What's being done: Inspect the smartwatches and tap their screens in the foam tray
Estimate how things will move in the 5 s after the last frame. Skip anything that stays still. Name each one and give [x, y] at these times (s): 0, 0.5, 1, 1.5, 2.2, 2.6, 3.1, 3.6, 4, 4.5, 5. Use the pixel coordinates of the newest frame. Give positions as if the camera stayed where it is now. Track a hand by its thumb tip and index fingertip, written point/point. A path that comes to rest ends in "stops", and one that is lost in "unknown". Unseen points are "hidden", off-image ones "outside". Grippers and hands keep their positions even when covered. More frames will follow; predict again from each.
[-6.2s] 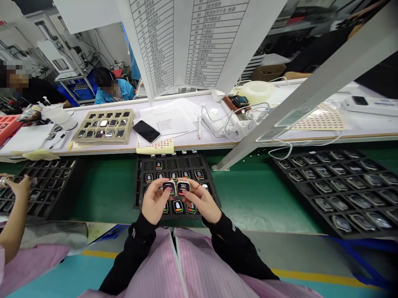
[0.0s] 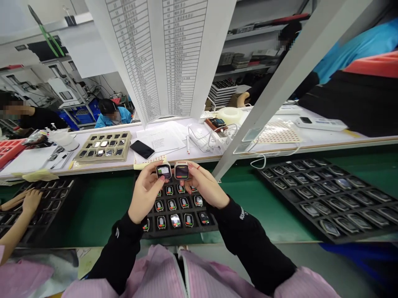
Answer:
smartwatch body: [164, 171] [157, 166] [154, 166] [151, 166] [151, 165] [149, 164] [145, 175] [148, 181] stops
smartwatch body: [182, 171] [175, 168] [173, 167] [170, 169] [165, 164] [162, 162] [165, 167] [168, 179] stops
left hand: [164, 177]/[162, 163] [161, 173]/[157, 157] [158, 172]/[154, 156] [156, 170]/[151, 157] [155, 168]/[153, 158] [153, 165]/[151, 159] [147, 176]/[146, 172] [148, 184]/[147, 176] [138, 192]/[134, 186] [127, 220]/[120, 218] [131, 229]/[122, 224]
right hand: [187, 165]/[175, 163] [181, 160]/[168, 160] [174, 171]/[166, 158] [169, 172]/[163, 159] [165, 164]/[159, 157] [162, 164]/[159, 157] [163, 169]/[163, 163] [166, 182]/[166, 175] [186, 178]/[184, 174] [199, 194]/[196, 192] [183, 147]/[185, 142]

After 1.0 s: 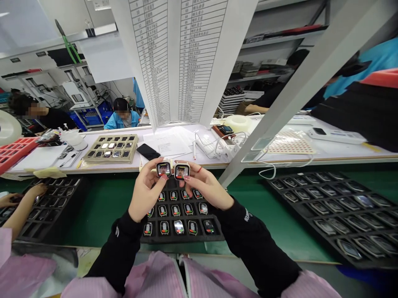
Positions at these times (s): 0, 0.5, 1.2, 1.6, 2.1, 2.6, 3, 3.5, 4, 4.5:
smartwatch body: [164, 169] [160, 169] [160, 168] [157, 166] [150, 178] [152, 184] stops
smartwatch body: [182, 171] [179, 173] [173, 168] [170, 165] [172, 171] [173, 183] stops
left hand: [168, 175]/[163, 160] [165, 174]/[160, 160] [164, 171]/[161, 161] [161, 168]/[158, 162] [152, 179]/[152, 175] [152, 187]/[152, 179] [142, 194]/[139, 189] [130, 222]/[123, 220] [134, 232]/[125, 226] [133, 232]/[126, 226]
right hand: [184, 175]/[175, 162] [178, 176]/[172, 163] [173, 168]/[167, 161] [170, 168]/[167, 160] [169, 173]/[170, 167] [171, 187]/[171, 180] [191, 183]/[190, 179] [205, 201]/[202, 199] [189, 152]/[192, 147] [187, 147]/[186, 146]

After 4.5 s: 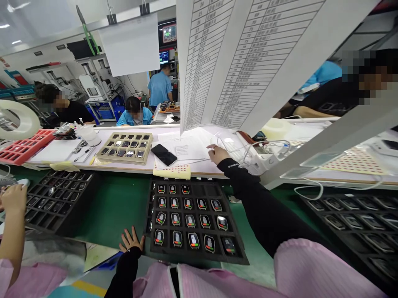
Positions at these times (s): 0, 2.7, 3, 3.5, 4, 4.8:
white pen: [213, 148] [203, 149] stops
left hand: [143, 235]/[135, 227] [141, 225]/[131, 220] stops
right hand: [209, 151]/[207, 149] [188, 141]/[193, 147] [190, 142]/[194, 149] [192, 146]/[197, 148] stops

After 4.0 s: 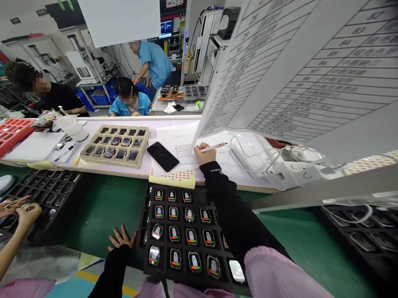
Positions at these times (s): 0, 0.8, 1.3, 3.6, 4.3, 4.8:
white pen: [212, 147] [212, 149] [204, 154] [233, 157] stops
left hand: [133, 231]/[120, 226] [132, 231]/[120, 226] [133, 231]/[121, 226] outside/[143, 287] unknown
right hand: [197, 148]/[204, 152] [198, 148]/[204, 152] [199, 142]/[199, 144] [243, 252]/[240, 250] stops

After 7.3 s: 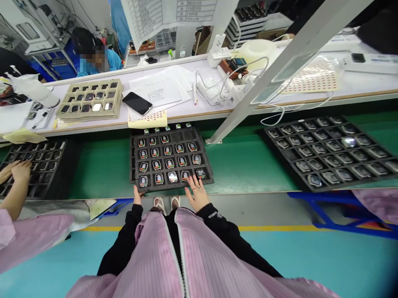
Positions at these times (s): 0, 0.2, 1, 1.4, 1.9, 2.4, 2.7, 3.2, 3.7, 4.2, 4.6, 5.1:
left hand: [135, 185]/[141, 185] [138, 186]/[141, 185] [143, 183]/[143, 185] [145, 183]/[144, 184] [142, 183]/[141, 184] [139, 179]/[139, 173] [144, 177]/[144, 172] [146, 177]/[144, 170] [149, 175]/[144, 168] [148, 175]/[143, 166] stops
right hand: [188, 188]/[189, 174] [186, 188]/[188, 175] [174, 191]/[176, 176] [170, 193]/[170, 177] [158, 195]/[159, 178] [163, 184]/[166, 170] [161, 182]/[164, 170] [160, 177]/[161, 167] [160, 178]/[163, 165] [169, 175]/[174, 163] [179, 173]/[186, 161] [199, 169]/[207, 157]

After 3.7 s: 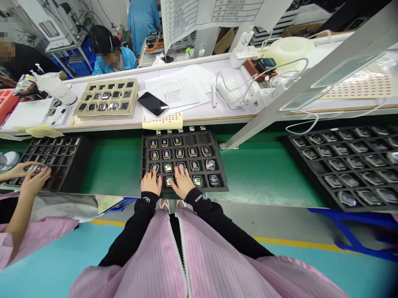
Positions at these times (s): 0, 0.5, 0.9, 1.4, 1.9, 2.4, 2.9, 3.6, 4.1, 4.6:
smartwatch body: [213, 180] [213, 180] [213, 180] [213, 180] [214, 179] [212, 180] [212, 180] [188, 171] stops
right hand: [170, 181]/[174, 168] [180, 178]/[186, 167] [190, 177]/[199, 166] [212, 175]/[222, 163] [223, 182]/[218, 176] [216, 177]/[213, 177] [216, 177]/[212, 177] [190, 169]/[188, 169] [222, 165]/[217, 164] [204, 164]/[200, 163]

